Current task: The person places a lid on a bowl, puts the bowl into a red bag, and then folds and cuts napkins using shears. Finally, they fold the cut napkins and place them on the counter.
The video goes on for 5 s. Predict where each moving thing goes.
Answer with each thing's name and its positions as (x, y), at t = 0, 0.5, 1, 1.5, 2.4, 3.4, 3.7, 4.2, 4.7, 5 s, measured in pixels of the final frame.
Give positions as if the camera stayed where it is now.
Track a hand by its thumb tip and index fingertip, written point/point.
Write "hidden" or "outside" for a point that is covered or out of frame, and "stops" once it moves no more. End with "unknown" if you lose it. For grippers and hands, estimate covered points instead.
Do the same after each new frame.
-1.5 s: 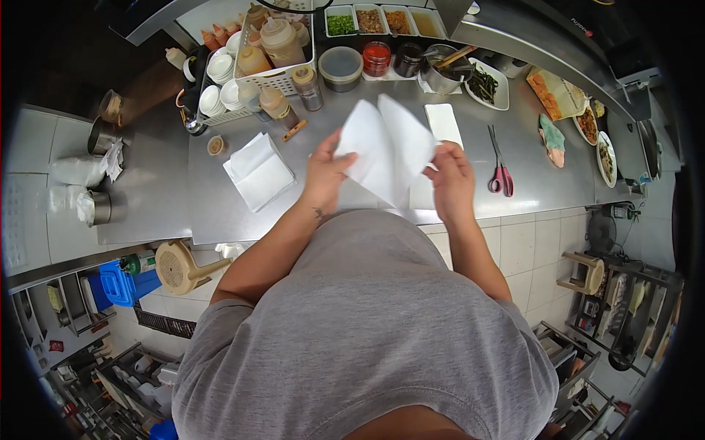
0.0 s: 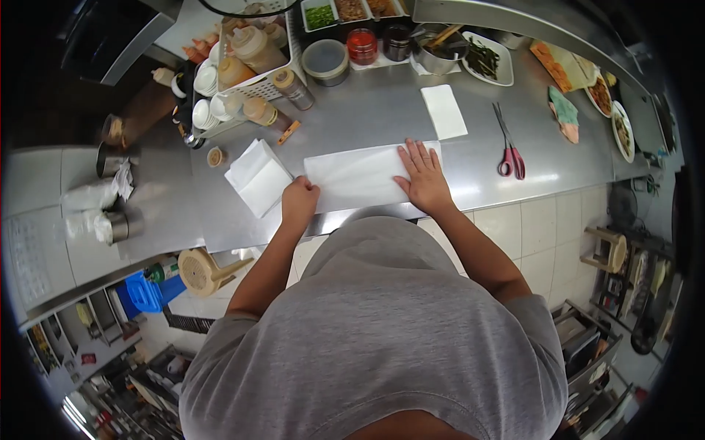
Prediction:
white paper napkin: (369, 176) (376, 172) (379, 167) (434, 157) (492, 171) (496, 177) (495, 175) (497, 189) (504, 197) (508, 214)
red-handled kitchen shears: (509, 146) (509, 146) (516, 158) (520, 180) (515, 197) (515, 197) (508, 191) (510, 198) (516, 209) (512, 208)
left hand: (314, 183)/(309, 180) (380, 166)/(364, 139) (356, 167)/(354, 146) (419, 152)/(435, 123) (472, 165)/(503, 116) (482, 169)/(511, 123) (481, 169)/(509, 121) (482, 181)/(516, 134) (500, 182)/(520, 134) (508, 203)/(525, 155)
right hand: (395, 174)/(402, 144) (427, 174)/(425, 149) (524, 177)/(532, 164) (522, 219)/(508, 192) (551, 252)/(510, 214) (537, 251)/(514, 217) (528, 247)/(510, 211) (527, 249)/(508, 214) (528, 257)/(513, 221) (531, 266)/(514, 227)

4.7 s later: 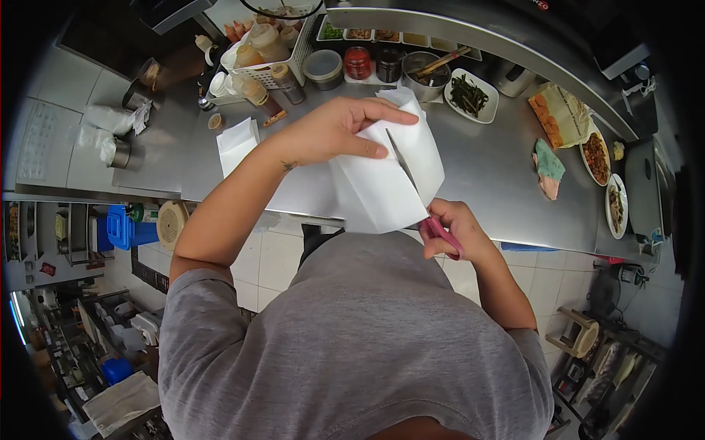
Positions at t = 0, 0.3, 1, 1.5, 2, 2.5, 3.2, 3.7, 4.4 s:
white paper napkin: (388, 176) (391, 195) (374, 208) (296, 189) (194, 174) (202, 155) (209, 155) (225, 149) (236, 150)
red-handled kitchen shears: (425, 211) (419, 208) (400, 206) (371, 201) (348, 197) (329, 194) stops
white paper napkin piece: hidden hidden hidden (326, 131) (270, 124) (235, 158) (235, 158) hidden hidden
left hand: (383, 159)/(416, 122) (389, 181)/(422, 144) (368, 195)/(398, 150) (281, 166)/(287, 117) (200, 121)/(193, 93) (191, 125)/(192, 105) (230, 130)/(239, 128) (201, 142)/(222, 150) (224, 161)/(226, 159)
right hand: (420, 257)/(421, 224) (422, 267)/(421, 231) (392, 248)/(395, 218) (324, 154)/(326, 130) (199, 135)/(199, 129) (206, 134)/(208, 128) (215, 141)/(216, 139) (224, 131)/(225, 130) (228, 127)/(230, 124)

